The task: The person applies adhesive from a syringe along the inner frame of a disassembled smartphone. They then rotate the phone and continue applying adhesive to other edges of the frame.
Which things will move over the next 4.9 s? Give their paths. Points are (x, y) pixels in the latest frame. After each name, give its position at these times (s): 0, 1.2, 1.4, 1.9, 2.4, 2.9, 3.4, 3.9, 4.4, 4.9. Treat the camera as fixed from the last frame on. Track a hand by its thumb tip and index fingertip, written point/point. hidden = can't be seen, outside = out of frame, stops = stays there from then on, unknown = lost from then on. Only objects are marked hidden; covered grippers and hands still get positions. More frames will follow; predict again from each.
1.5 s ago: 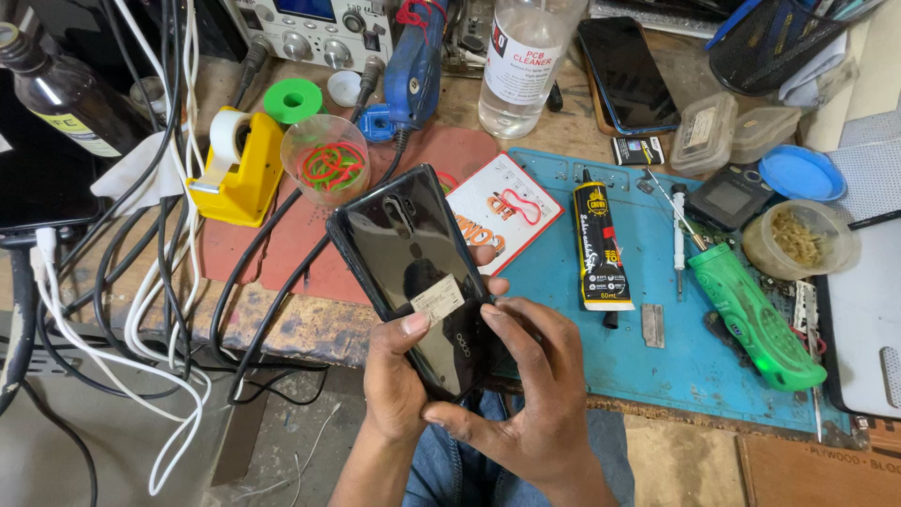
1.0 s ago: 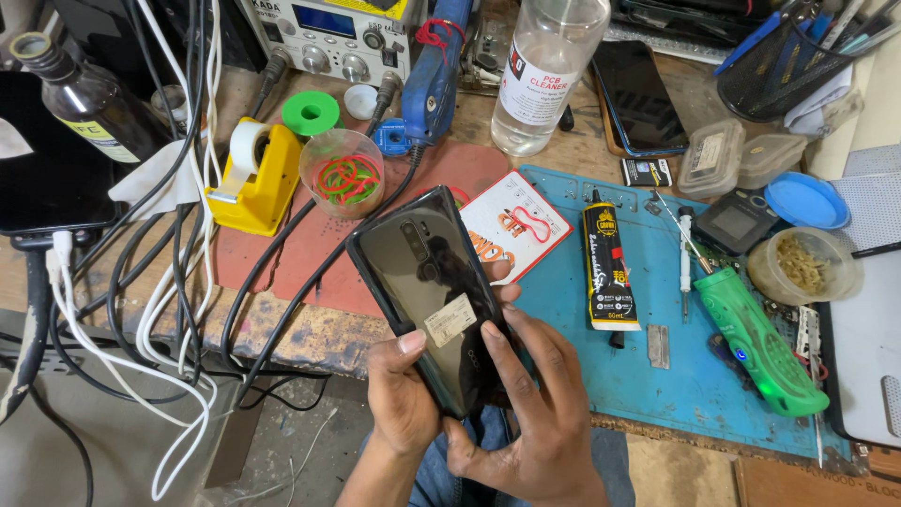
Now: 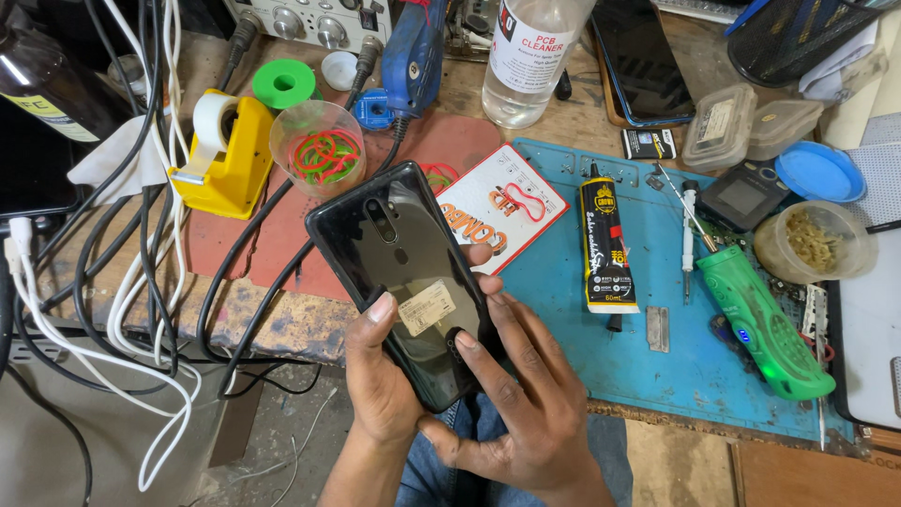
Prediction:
black smartphone body: (404, 286) (388, 283) (370, 287) (361, 285) (472, 291) (699, 263) (613, 264) (642, 238) (515, 300) (516, 304)
black phone back cover: (407, 284) (544, 225) (525, 224) (460, 162) stops
flat white and red box: (500, 208) (500, 208) (500, 208) (500, 208) (500, 208) (473, 248) (497, 314) (503, 309) (472, 344) (470, 262)
slim white screwdriver with black cap: (688, 235) (688, 235) (688, 235) (688, 235) (688, 235) (688, 235) (688, 235) (688, 235) (688, 235) (685, 214)
left hand: (379, 300)/(451, 246) (299, 302)/(411, 227) (280, 321)/(388, 232) (282, 321)/(389, 232) (463, 366)/(480, 258) (453, 308)/(449, 245) (444, 374)/(477, 320) (453, 368)/(476, 321) (464, 366)/(449, 216) (466, 368)/(464, 257)
right hand: (419, 419)/(465, 331) (594, 321)/(609, 283) (574, 306)/(598, 267) (580, 283)/(593, 250) (497, 405)/(533, 273) (631, 376)/(681, 286) (604, 382)/(645, 279) (615, 364)/(640, 253) (558, 371)/(561, 274) (683, 245)/(696, 229)

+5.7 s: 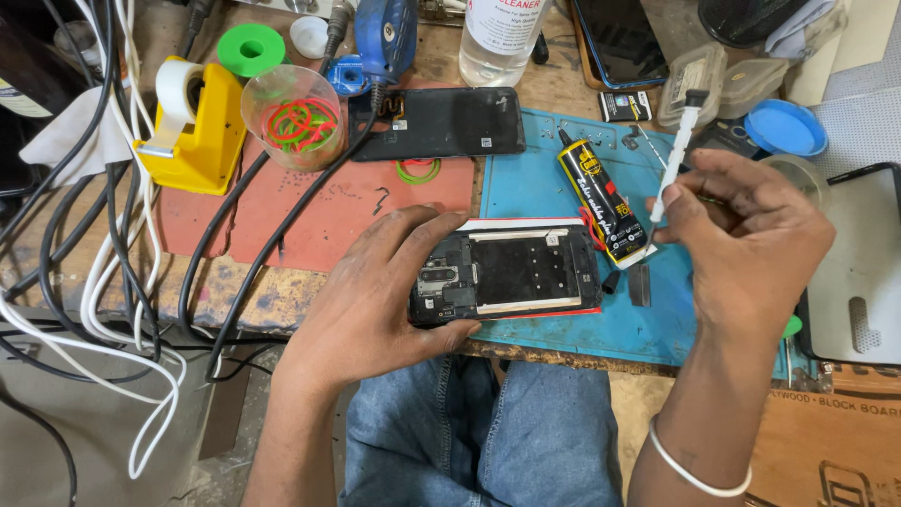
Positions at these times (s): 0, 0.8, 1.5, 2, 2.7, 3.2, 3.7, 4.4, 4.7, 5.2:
black smartphone body: (504, 273) (466, 285) (479, 275) (499, 268) (499, 268) (499, 268) (518, 269) (507, 270) stops
slim white screwdriver with black cap: (674, 162) (457, 241) (593, 222) (596, 226) (555, 241) (558, 219) (592, 204) (570, 204) (536, 206) (536, 195)
left hand: (466, 330)/(455, 212) (465, 334)/(466, 240) (461, 333)/(415, 184) (482, 437)/(468, 322) (795, 442)/(749, 340) (630, 401)/(580, 282) (484, 339)/(440, 194) (481, 333)/(426, 192) stops
right hand: (678, 189)/(704, 158) (467, 210)/(489, 212) (552, 239)/(618, 206) (564, 240)/(587, 201) (552, 242)/(613, 220) (513, 228)/(593, 173) (526, 242)/(612, 177) (532, 239)/(615, 186) (511, 234)/(565, 179) (501, 224)/(554, 165)

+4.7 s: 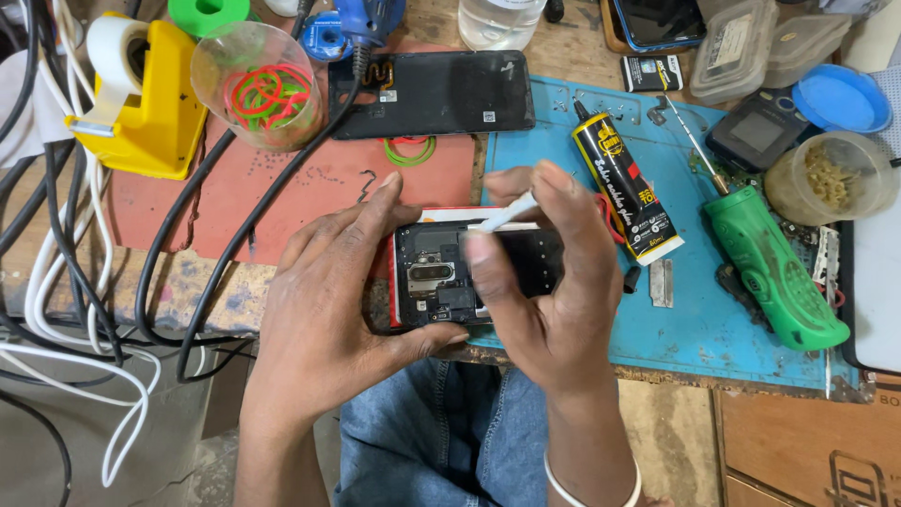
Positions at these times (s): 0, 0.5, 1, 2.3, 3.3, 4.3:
black phone back cover: (431, 94) (431, 94) (431, 94) (431, 94) (477, 95) (462, 145)
slim white screwdriver with black cap: (510, 213) (511, 199) (514, 208) (550, 215) (713, 235) (698, 233)
left hand: (455, 348)/(385, 175) (457, 347)/(386, 180) (455, 350)/(401, 191) (453, 348)/(406, 199) (456, 110)/(448, 102) (452, 204)/(474, 86)
right hand: (490, 233)/(553, 171) (477, 222)/(539, 153) (492, 236)/(572, 168) (510, 236)/(630, 189) (656, 240)/(859, 280) (640, 244)/(834, 266)

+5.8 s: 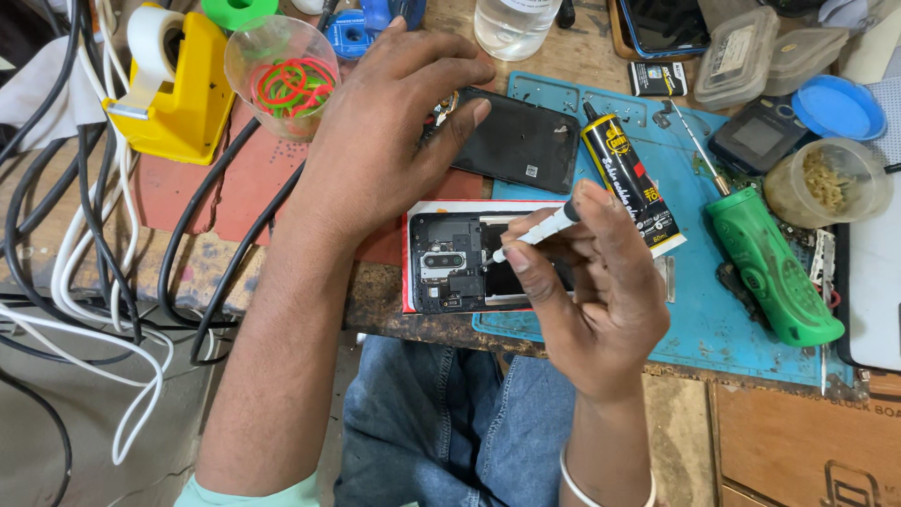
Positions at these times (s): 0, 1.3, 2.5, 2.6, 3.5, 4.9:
black phone back cover: (504, 139) (480, 141) stops
slim white screwdriver with black cap: (542, 231) (541, 226) (628, 218) (642, 213) (559, 267) (527, 281)
left hand: (481, 113)/(486, 72) (411, 35)/(391, 18) (495, 141)/(484, 113) (509, 232)/(514, 175) (487, 147)/(480, 122) (480, 132)/(467, 112)
right hand: (513, 250)/(586, 188) (519, 254)/(600, 197) (585, 240)/(734, 208) (602, 229)/(757, 214) (530, 282)/(632, 241) (505, 302)/(582, 236)

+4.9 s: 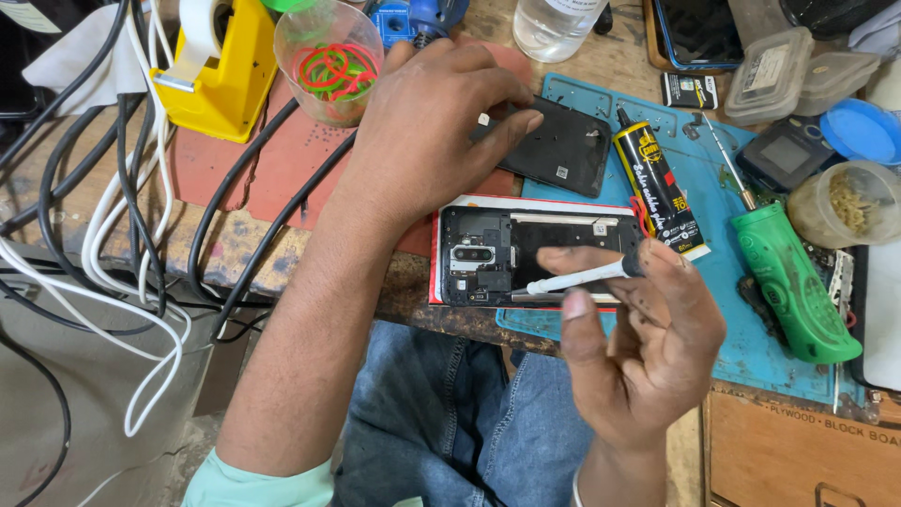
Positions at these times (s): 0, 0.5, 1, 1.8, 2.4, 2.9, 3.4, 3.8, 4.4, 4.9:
black phone back cover: (542, 142) (542, 142) (542, 142) (542, 142) (542, 142) (542, 142) (542, 142) (575, 147) (540, 117) (540, 117)
slim white screwdriver with black cap: (580, 277) (576, 271) (590, 271) (711, 248) (784, 269) (659, 221) (668, 223) (755, 243) (720, 211) (721, 188)
left hand: (532, 126)/(521, 106) (538, 131)/(521, 111) (538, 132)/(521, 112) (560, 223)/(554, 184) (552, 205)/(548, 187) (540, 183)/(546, 165) (554, 202)/(557, 183) (556, 151)/(574, 113) (559, 313)/(571, 215) (558, 312)/(569, 218)
right hand: (549, 297)/(649, 235) (541, 296)/(646, 236) (539, 295)/(659, 236) (655, 248)/(823, 253) (723, 265)/(895, 309) (643, 225)/(731, 232) (657, 227)/(750, 239) (727, 258)/(867, 271) (694, 226)/(803, 217) (680, 213)/(789, 180)

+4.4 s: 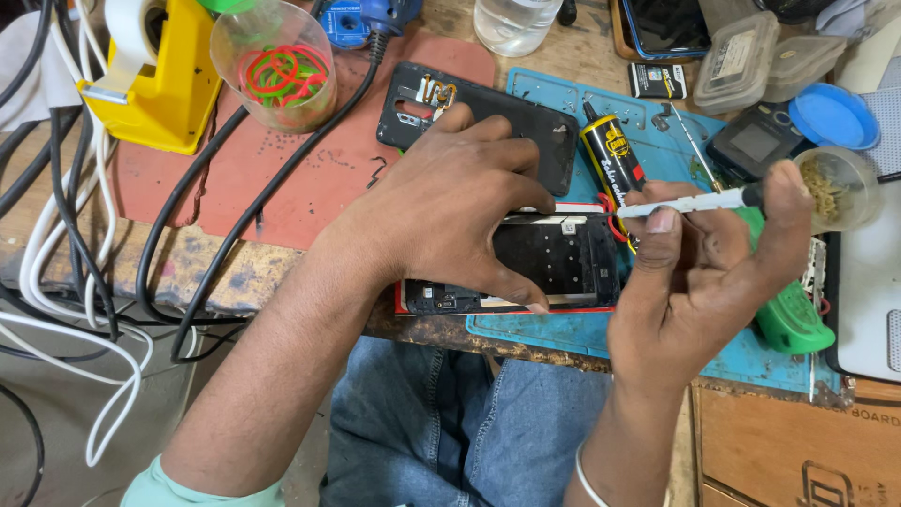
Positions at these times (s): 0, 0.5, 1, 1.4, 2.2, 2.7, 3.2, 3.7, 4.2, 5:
black phone back cover: (486, 120) (486, 120) (486, 120) (486, 120) (486, 120) (486, 120) (486, 120) (486, 120) (545, 146) (492, 121)
slim white screwdriver with black cap: (683, 204) (683, 180) (690, 183) (689, 186) (716, 202) (779, 219) (715, 204) (718, 214) (730, 225) (683, 191)
left hand: (529, 315)/(537, 213) (528, 313)/(535, 216) (530, 312)/(537, 216) (530, 312)/(537, 216) (550, 267)/(550, 198) (566, 222)/(540, 206) (573, 221)/(502, 205) (562, 232)/(555, 207) (530, 166)/(541, 126) (530, 322)/(553, 219)
right hand: (659, 219)/(763, 207) (645, 206)/(749, 170) (654, 208)/(759, 176) (640, 214)/(754, 176) (669, 224)/(824, 199) (712, 223)/(894, 222) (666, 208)/(844, 176) (679, 246)/(842, 226) (693, 256)/(840, 243) (647, 209)/(759, 174)

